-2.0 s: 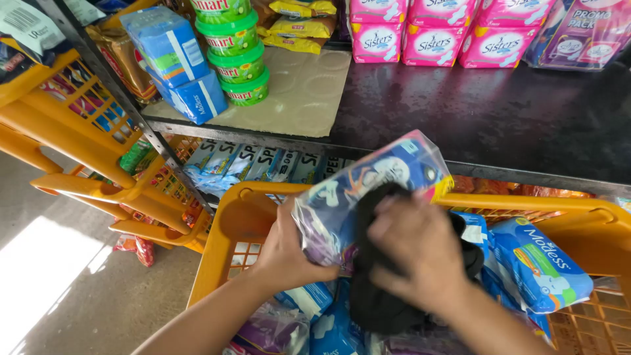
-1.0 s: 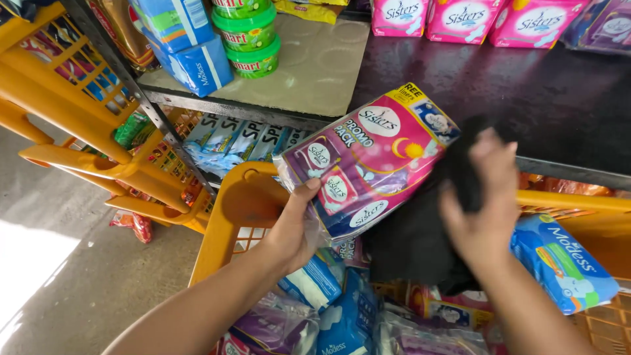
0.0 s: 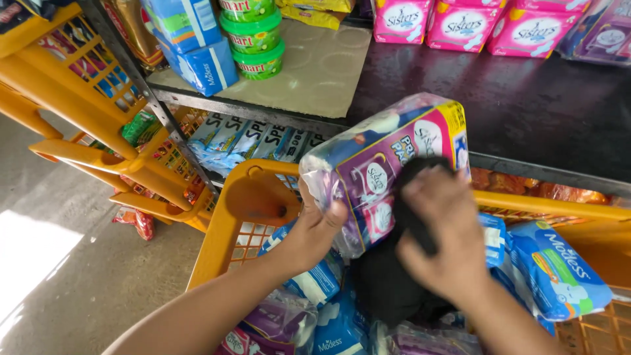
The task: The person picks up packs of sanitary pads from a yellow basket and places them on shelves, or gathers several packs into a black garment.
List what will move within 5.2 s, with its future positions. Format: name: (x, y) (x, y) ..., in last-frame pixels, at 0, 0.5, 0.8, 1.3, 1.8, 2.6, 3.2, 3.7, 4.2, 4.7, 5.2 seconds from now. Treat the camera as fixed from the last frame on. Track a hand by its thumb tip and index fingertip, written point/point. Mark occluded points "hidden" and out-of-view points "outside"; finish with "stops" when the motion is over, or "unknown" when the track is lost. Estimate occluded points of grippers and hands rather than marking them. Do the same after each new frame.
pink and purple Sisters promo pack of pads: (385, 170) (389, 167) (391, 181) (406, 195) (375, 198) (386, 209) (375, 228) (379, 221) (366, 210) (372, 213) (367, 219)
black cloth: (404, 258) (396, 260) (417, 261) (450, 262) (406, 264) (420, 265) (436, 263) (424, 269) (420, 260) (421, 273) (422, 273)
left hand: (343, 208)/(326, 164) (334, 207)/(312, 173) (341, 224)/(318, 186) (349, 237)/(348, 214) (325, 261)/(345, 185) (338, 272)/(350, 188) (345, 276)/(351, 191) (387, 290)/(363, 172) (348, 239)/(327, 164) (349, 253)/(319, 149) (350, 246)/(340, 176)
right hand: (405, 237)/(409, 189) (366, 271)/(351, 249) (437, 212)/(457, 163) (463, 203)/(482, 151) (356, 292)/(336, 271) (372, 266)/(364, 234) (460, 213)/(454, 165) (445, 222)/(445, 176) (437, 216)/(463, 169) (433, 225)/(450, 184) (433, 219)/(440, 175)

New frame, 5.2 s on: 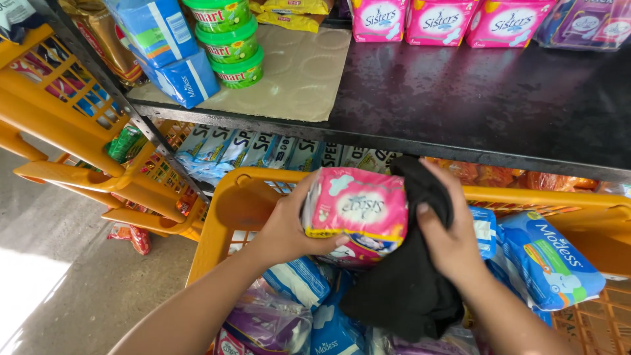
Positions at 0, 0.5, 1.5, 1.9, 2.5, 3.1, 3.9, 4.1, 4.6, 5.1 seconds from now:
pink and purple Sisters promo pack of pads: (355, 215) (362, 236) (354, 230) (357, 233) (367, 259) (390, 245) (348, 210) (340, 197) (293, 172) (338, 209)
black cloth: (412, 264) (423, 279) (425, 299) (439, 261) (454, 270) (460, 266) (412, 257) (402, 269) (392, 269) (415, 273)
left hand: (340, 243)/(326, 174) (339, 266)/(341, 195) (330, 251)/(326, 188) (370, 265)/(376, 196) (370, 291)/(382, 222) (365, 256)/(399, 216) (339, 235)/(327, 176) (320, 186)/(328, 175) (225, 155)/(264, 160) (294, 173)/(309, 188)
right hand: (420, 210)/(424, 166) (426, 236)/(412, 203) (457, 289)/(412, 255) (383, 299)/(365, 261) (382, 287)/(364, 252) (355, 321)/(324, 289) (418, 211)/(406, 163) (379, 251)/(370, 221) (371, 241)/(365, 198) (402, 216)/(397, 180)

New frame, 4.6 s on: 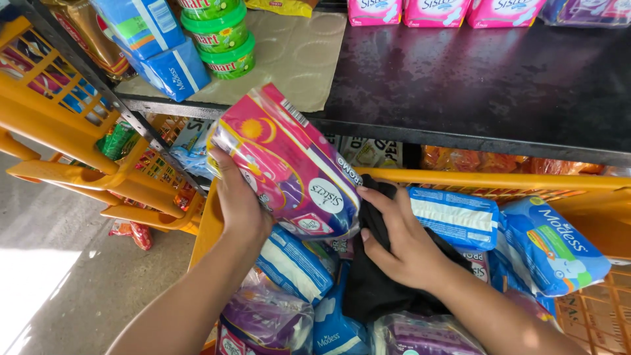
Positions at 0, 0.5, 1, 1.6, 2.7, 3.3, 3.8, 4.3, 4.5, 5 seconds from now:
pink and purple Sisters promo pack of pads: (286, 166) (334, 203) (335, 219) (370, 205) (383, 193) (372, 212) (353, 206) (342, 204) (375, 204) (369, 214)
black cloth: (389, 264) (413, 269) (431, 275) (438, 264) (466, 246) (451, 259) (443, 239) (437, 235) (446, 244) (463, 247)
left hand: (213, 150)/(255, 154) (287, 167)/(304, 182) (288, 167)/(311, 164) (352, 265)/(364, 209) (372, 275)/(370, 195) (357, 262)/(366, 214) (339, 232)/(343, 215) (321, 216)/(328, 183) (346, 226)/(352, 189) (354, 240)/(346, 180)
right hand: (369, 235)/(361, 191) (399, 209)/(393, 172) (408, 216)/(409, 163) (370, 291)/(361, 276) (375, 264)/(374, 226) (408, 225)/(414, 192) (375, 256)/(374, 226) (373, 248)/(368, 220) (383, 272)/(370, 263) (416, 214)/(416, 187)

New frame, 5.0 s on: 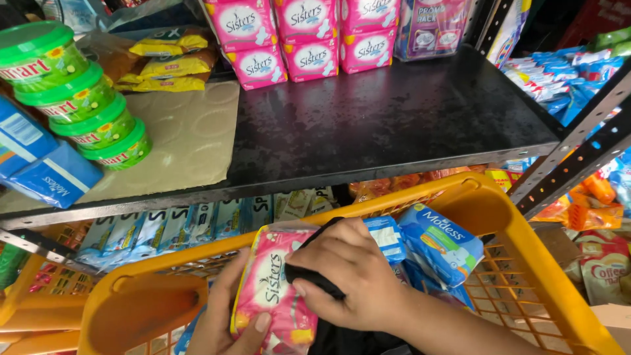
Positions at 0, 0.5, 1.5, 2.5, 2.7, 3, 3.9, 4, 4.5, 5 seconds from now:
pink and purple Sisters promo pack of pads: (276, 286) (305, 277) (290, 276) (264, 298) (281, 302) (280, 305) (273, 294) (266, 289) (285, 308) (263, 280)
black cloth: (345, 306) (375, 298) (354, 297) (342, 301) (354, 296) (339, 301) stops
left hand: (267, 319)/(246, 258) (281, 290)/(284, 251) (258, 277)/(268, 247) (247, 309)/(244, 256) (260, 323)/(250, 286) (262, 303)/(274, 278) (293, 332)/(227, 253) (292, 333)/(219, 240) (309, 321)/(271, 263) (263, 317)/(201, 256)
right hand: (299, 286)/(291, 261) (327, 254)/(323, 229) (319, 269)/(314, 221) (297, 326)/(289, 281) (327, 263)/(322, 220) (317, 325)/(294, 273) (309, 265)/(302, 230) (305, 279)/(295, 243) (311, 282)/(295, 244) (292, 331)/(283, 316)

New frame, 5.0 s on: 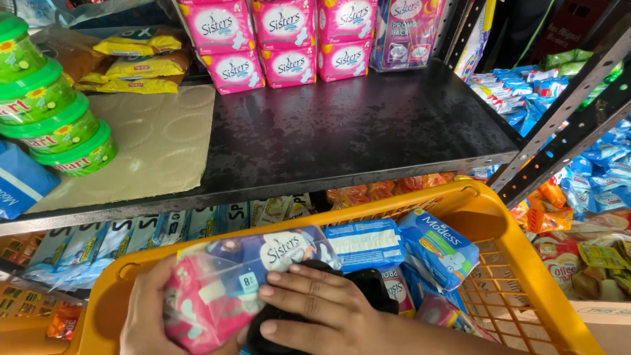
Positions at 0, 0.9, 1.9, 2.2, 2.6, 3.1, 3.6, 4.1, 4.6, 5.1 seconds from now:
pink and purple Sisters promo pack of pads: (246, 286) (250, 290) (271, 303) (272, 298) (262, 317) (250, 302) (271, 292) (286, 298) (264, 276) (194, 289)
black cloth: (325, 308) (367, 291) (365, 277) (370, 289) (350, 320) (344, 320) (345, 319) (348, 334) (335, 315) (336, 328)
left hand: (246, 324)/(180, 262) (198, 310)/(190, 254) (237, 354)/(196, 269) (243, 331)/(244, 318) (286, 348)/(271, 317) (250, 322)/(276, 307) (293, 349)/(275, 281) outside/(268, 264) (225, 296)/(231, 255) (87, 275)/(132, 251)
right hand: (276, 338)/(266, 323) (350, 217)/(336, 190) (372, 210)/(363, 177) (391, 247)/(392, 214) (289, 279)/(272, 254) (297, 278)/(283, 249) (316, 342)/(316, 321) (308, 326)/(312, 306) (304, 301)/(301, 256) (275, 343)/(269, 246)

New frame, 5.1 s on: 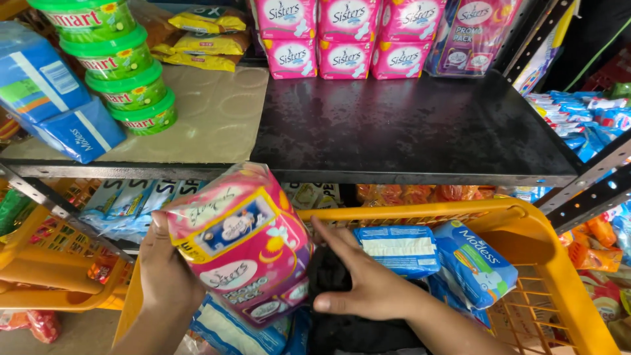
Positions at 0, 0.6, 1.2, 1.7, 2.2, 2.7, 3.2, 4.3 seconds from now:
pink and purple Sisters promo pack of pads: (242, 247) (262, 274) (438, 85) (500, 71) (511, 43) (513, 50) stops
black cloth: (355, 316) (382, 280) stops
left hand: (157, 216)/(193, 203) (156, 236)/(218, 209) (438, 146)/(383, 113) (476, 88)/(453, 70) (482, 91)/(464, 56) (488, 105)/(470, 59) (487, 107)/(472, 61) (482, 105)/(474, 62)
right hand: (314, 306)/(314, 220) (310, 337)/(311, 234) (462, 153)/(465, 100) (505, 97)/(514, 82) (522, 89)/(540, 55) (519, 100)/(524, 71) (520, 102)/(515, 82) (518, 102)/(515, 83)

